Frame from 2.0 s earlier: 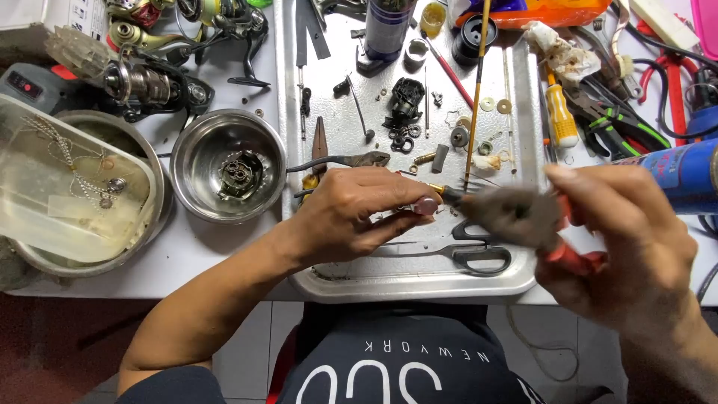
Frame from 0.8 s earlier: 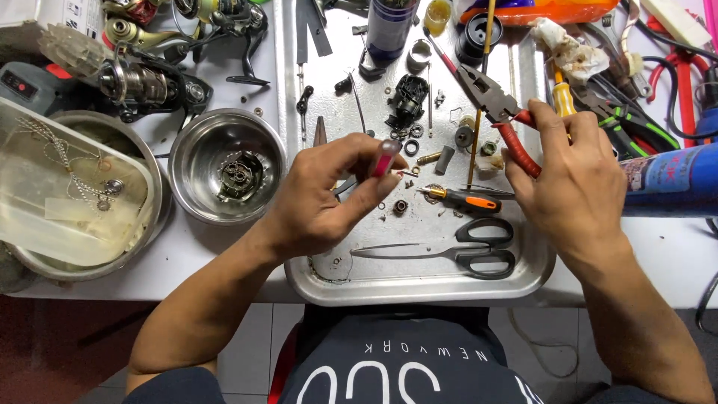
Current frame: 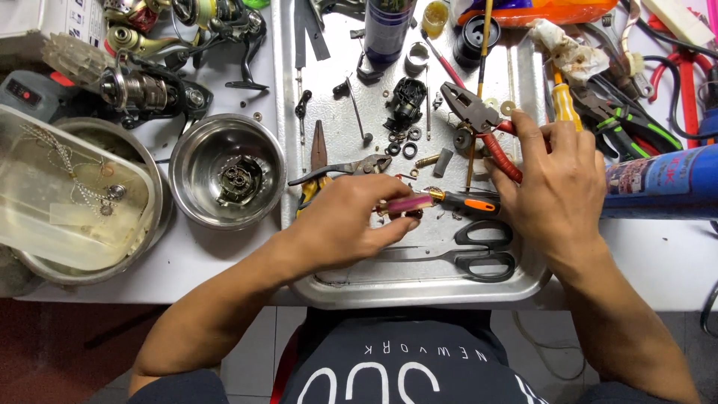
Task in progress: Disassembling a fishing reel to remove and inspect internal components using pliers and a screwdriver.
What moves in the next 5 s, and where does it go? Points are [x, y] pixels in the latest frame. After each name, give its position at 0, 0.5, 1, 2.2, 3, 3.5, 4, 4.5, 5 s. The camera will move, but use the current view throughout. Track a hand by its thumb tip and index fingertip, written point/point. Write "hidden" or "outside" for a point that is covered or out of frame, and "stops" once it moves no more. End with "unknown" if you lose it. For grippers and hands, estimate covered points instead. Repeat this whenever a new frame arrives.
pink-handled screwdriver: [407, 204] [392, 176] [390, 180] [389, 196] [390, 194] [387, 201] [386, 206] stops
small round metal bearing: [413, 213] [411, 197] [412, 203] [415, 202] [418, 199] [420, 204] [423, 210] stops
left hand: [412, 222]/[410, 205] [401, 192]/[407, 206] [404, 202]/[408, 202] [411, 213]/[401, 204] [415, 217]/[415, 187] [412, 216]/[413, 195] [417, 222]/[424, 197] stops
right hand: [491, 168]/[520, 112] [480, 170]/[507, 112] [468, 190]/[475, 147] [424, 208]/[422, 197] [430, 201]/[434, 201] [434, 209]/[432, 204] [433, 216]/[433, 209] [428, 223]/[427, 215] [428, 222]/[425, 216]

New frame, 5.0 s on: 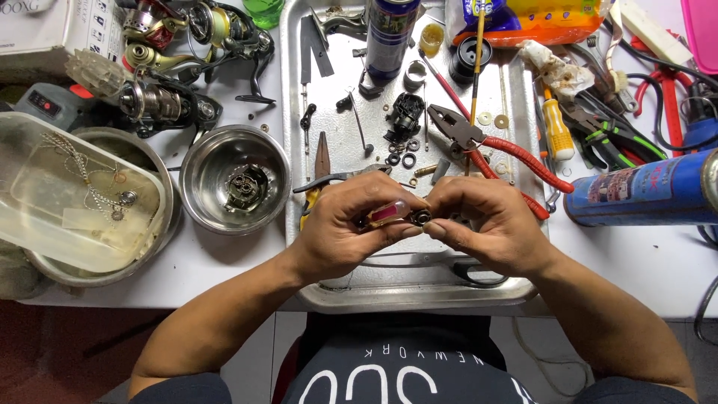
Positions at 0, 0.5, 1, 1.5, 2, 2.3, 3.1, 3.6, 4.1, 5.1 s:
pink-handled screwdriver: [387, 212] [390, 203] [389, 209] [401, 218] [558, 181] [552, 184] [484, 199] [452, 201] [436, 199] [452, 194]
small round metal bearing: [422, 218] [423, 213] [419, 215] [412, 215] [405, 216] [401, 211] [393, 191] [381, 173] [375, 174] [383, 174]
left hand: [417, 227]/[421, 203] [415, 231]/[422, 194] [415, 230]/[419, 203] [425, 247]/[421, 237] [403, 233]/[395, 208] [401, 228]/[390, 205] [396, 204]/[398, 178] [381, 187]/[391, 157] [371, 181]/[387, 158] [388, 185]/[398, 155]
right hand: [426, 225]/[423, 220] [432, 220]/[425, 216] [431, 222]/[426, 220] [405, 230]/[395, 205] [683, 164]/[643, 152] [666, 169]/[622, 148] [501, 217]/[486, 189] [459, 211]/[449, 199] [445, 200]/[427, 200] [462, 196]/[445, 187]

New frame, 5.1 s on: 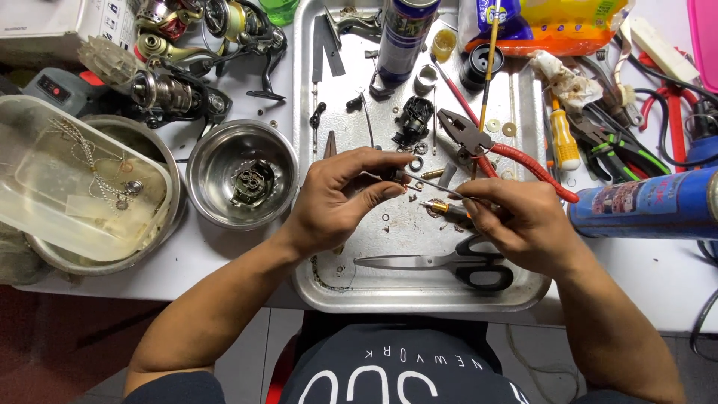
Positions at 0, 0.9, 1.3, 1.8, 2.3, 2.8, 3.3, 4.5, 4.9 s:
pink-handled screwdriver: [460, 196] [472, 205] [462, 202] [447, 199] [495, 176] [455, 203] [451, 202] [442, 219] [436, 222]
small round metal bearing: [395, 174] [401, 189] [399, 186] [393, 172] [386, 163] [393, 175] [400, 185] [403, 204] [392, 202]
left hand: [400, 185]/[411, 156] [401, 199]/[419, 176] [401, 199]/[411, 179] [395, 180]/[403, 162] [382, 171]/[398, 151] [384, 179]/[406, 164] [397, 197]/[411, 172] [404, 213]/[411, 191] [391, 204]/[404, 186]
right hand: [470, 200]/[453, 190] [485, 210]/[472, 199] [470, 210]/[455, 196] [458, 208]/[440, 195] [508, 190]/[495, 169] [472, 218]/[448, 192] [471, 213]/[446, 191] [469, 242]/[443, 218] [454, 233]/[432, 219]

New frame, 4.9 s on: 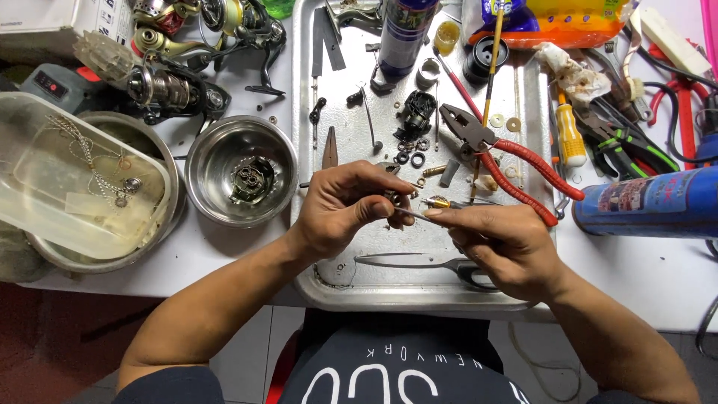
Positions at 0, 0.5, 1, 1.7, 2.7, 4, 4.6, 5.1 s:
pink-handled screwdriver: [438, 222] [447, 212] [451, 205] [434, 188] [425, 185] [441, 192] [431, 203] [454, 207]
small round metal bearing: [393, 202] [390, 185] [404, 185] [382, 156] [376, 162] [387, 175] [385, 187] [397, 190]
left hand: [392, 204]/[406, 186] [377, 187]/[405, 177] [401, 198]/[415, 175] [392, 175]/[391, 145] [388, 179]/[384, 149] [393, 192]/[407, 171] [393, 198]/[405, 181] [404, 209]/[414, 183]
right hand: [456, 233]/[433, 219] [487, 229]/[453, 207] [473, 222]/[455, 195] [456, 203]/[442, 181] [445, 202]/[431, 168] [464, 206]/[448, 179] [461, 218]/[433, 186] [483, 212]/[463, 189]

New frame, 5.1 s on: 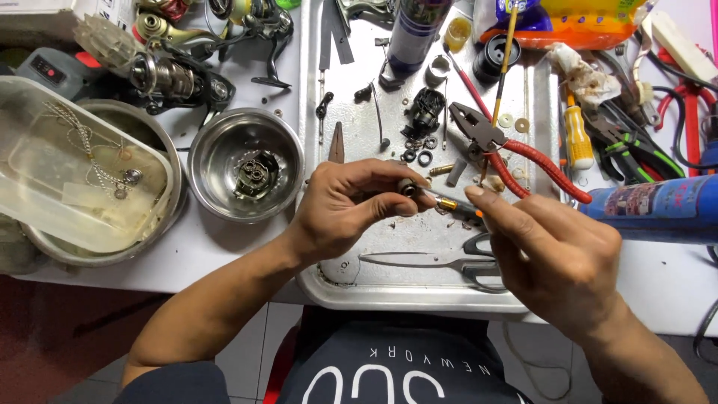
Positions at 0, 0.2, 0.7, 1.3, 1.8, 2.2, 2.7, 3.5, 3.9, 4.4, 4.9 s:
pink-handled screwdriver: [464, 208] [464, 207] [458, 211] [464, 209] [465, 222] [450, 233] [445, 232] [444, 230] [427, 224] [431, 226] [445, 226]
small round metal bearing: [407, 189] [408, 191] [405, 192] [408, 199] [411, 206] [411, 209] [410, 208] [407, 205] [391, 197] [397, 197] [401, 197]
left hand: [414, 208]/[424, 182] [413, 211]/[422, 188] [414, 211]/[418, 185] [422, 223]/[421, 194] [427, 227]/[421, 199] [425, 229]/[422, 199] [423, 232]/[429, 196] [423, 221]/[426, 197] [409, 212]/[411, 192] [408, 215]/[414, 186] [409, 212]/[425, 190]
right hand: [493, 213]/[474, 190] [494, 218]/[471, 195] [488, 226]/[463, 198] [494, 217]/[472, 194] [500, 229]/[475, 204] [484, 265]/[455, 227] [481, 271]/[456, 227] [477, 268]/[453, 224] [448, 258]/[435, 219] [461, 262]/[440, 220] [484, 265]/[453, 218]

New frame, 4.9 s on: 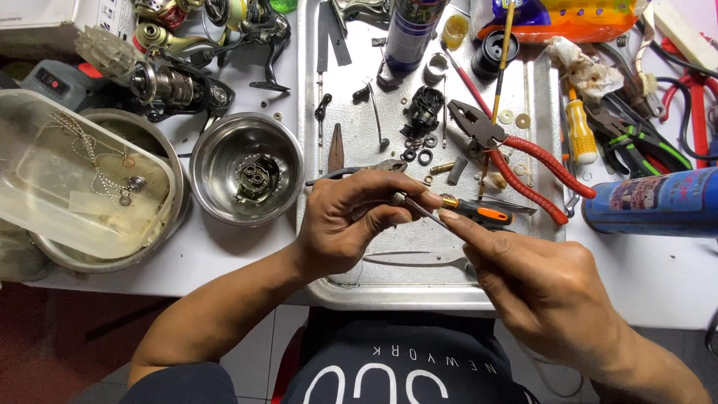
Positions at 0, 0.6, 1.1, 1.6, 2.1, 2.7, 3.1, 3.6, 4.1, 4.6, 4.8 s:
pink-handled screwdriver: [444, 226] [445, 226] [447, 226] [449, 226] [457, 224] [491, 188] [487, 183] [446, 211] [456, 215] [483, 179] hidden
small round metal bearing: [398, 199] [400, 202] [401, 199] [404, 203] [406, 204] [411, 209] [417, 219] [394, 183] [390, 172] [360, 162] [365, 166]
left hand: [407, 213]/[423, 191] [408, 216]/[423, 193] [409, 214]/[429, 195] [417, 220]/[429, 198] [418, 219]/[429, 198] [402, 220]/[437, 213] [416, 235]/[437, 216] [407, 205]/[398, 171] [399, 190]/[389, 164] [372, 173]/[359, 156] [378, 180]/[367, 160]
right hand: [485, 265]/[452, 218] [482, 266]/[452, 220] [481, 258]/[450, 215] [480, 255]/[448, 215] [488, 246]/[453, 215] [487, 203]/[464, 183] [487, 198]/[462, 185] [444, 219]/[447, 210] [459, 217]/[459, 213] [482, 184]/[507, 196] [438, 191]/[454, 184]

